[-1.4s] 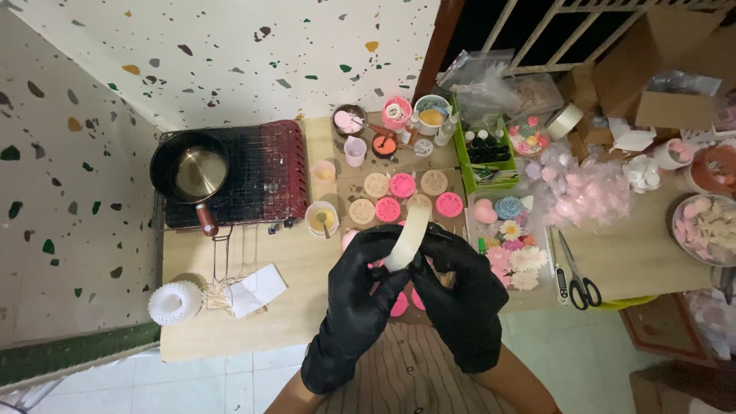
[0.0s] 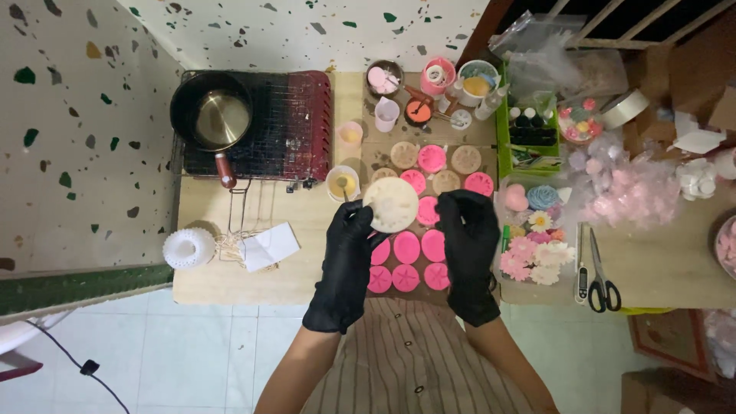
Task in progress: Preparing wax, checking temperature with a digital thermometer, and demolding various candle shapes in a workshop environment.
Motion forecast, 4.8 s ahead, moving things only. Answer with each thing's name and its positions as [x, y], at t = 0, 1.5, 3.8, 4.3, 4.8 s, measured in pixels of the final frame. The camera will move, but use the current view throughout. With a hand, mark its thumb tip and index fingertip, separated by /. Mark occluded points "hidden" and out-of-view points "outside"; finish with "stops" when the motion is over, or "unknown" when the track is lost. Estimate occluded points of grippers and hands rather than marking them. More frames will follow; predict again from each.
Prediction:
round cream silicone mold: [391, 205] [373, 157] [375, 149] stops
thin white candle wick: hidden hidden hidden [448, 50] [447, 159]
left hand: [366, 211]/[372, 205] [282, 255]/[291, 244] unknown
right hand: [443, 205]/[451, 199] [377, 150]/[381, 144] [449, 46]/[460, 49] [453, 38]/[455, 41] [460, 150]/[457, 145]

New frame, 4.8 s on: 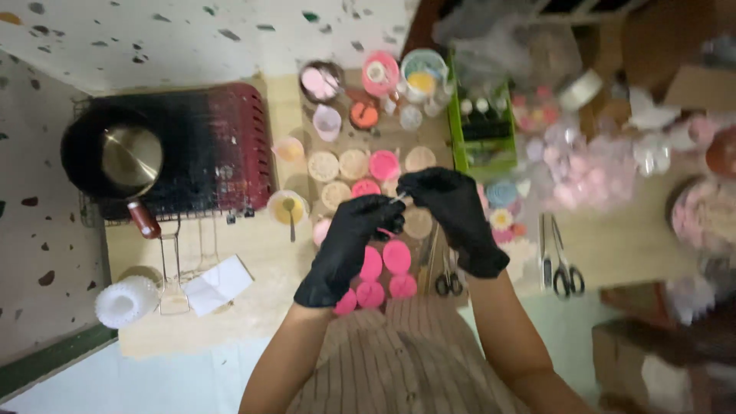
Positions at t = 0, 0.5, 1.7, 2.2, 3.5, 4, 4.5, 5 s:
thin white candle wick: [398, 199] [431, 249] [451, 242] [443, 260] [416, 308] stops
large black-handled scissors: [563, 263] [563, 263] [604, 285] [484, 323] [465, 330] [465, 330] [457, 319] [454, 321]
left hand: [385, 206]/[396, 205] [420, 263]/[420, 257] [443, 255]/[452, 253] [428, 272]/[431, 271] [419, 316]/[445, 295] [426, 309]/[448, 288] [420, 315]/[445, 287] [419, 313]/[444, 283]
right hand: [412, 187]/[407, 180] [447, 242]/[445, 236] [584, 294]/[582, 305] [491, 337]/[484, 340] [484, 349]/[486, 372] [481, 354]/[482, 370] [472, 340]/[468, 357] [463, 361]/[469, 364]

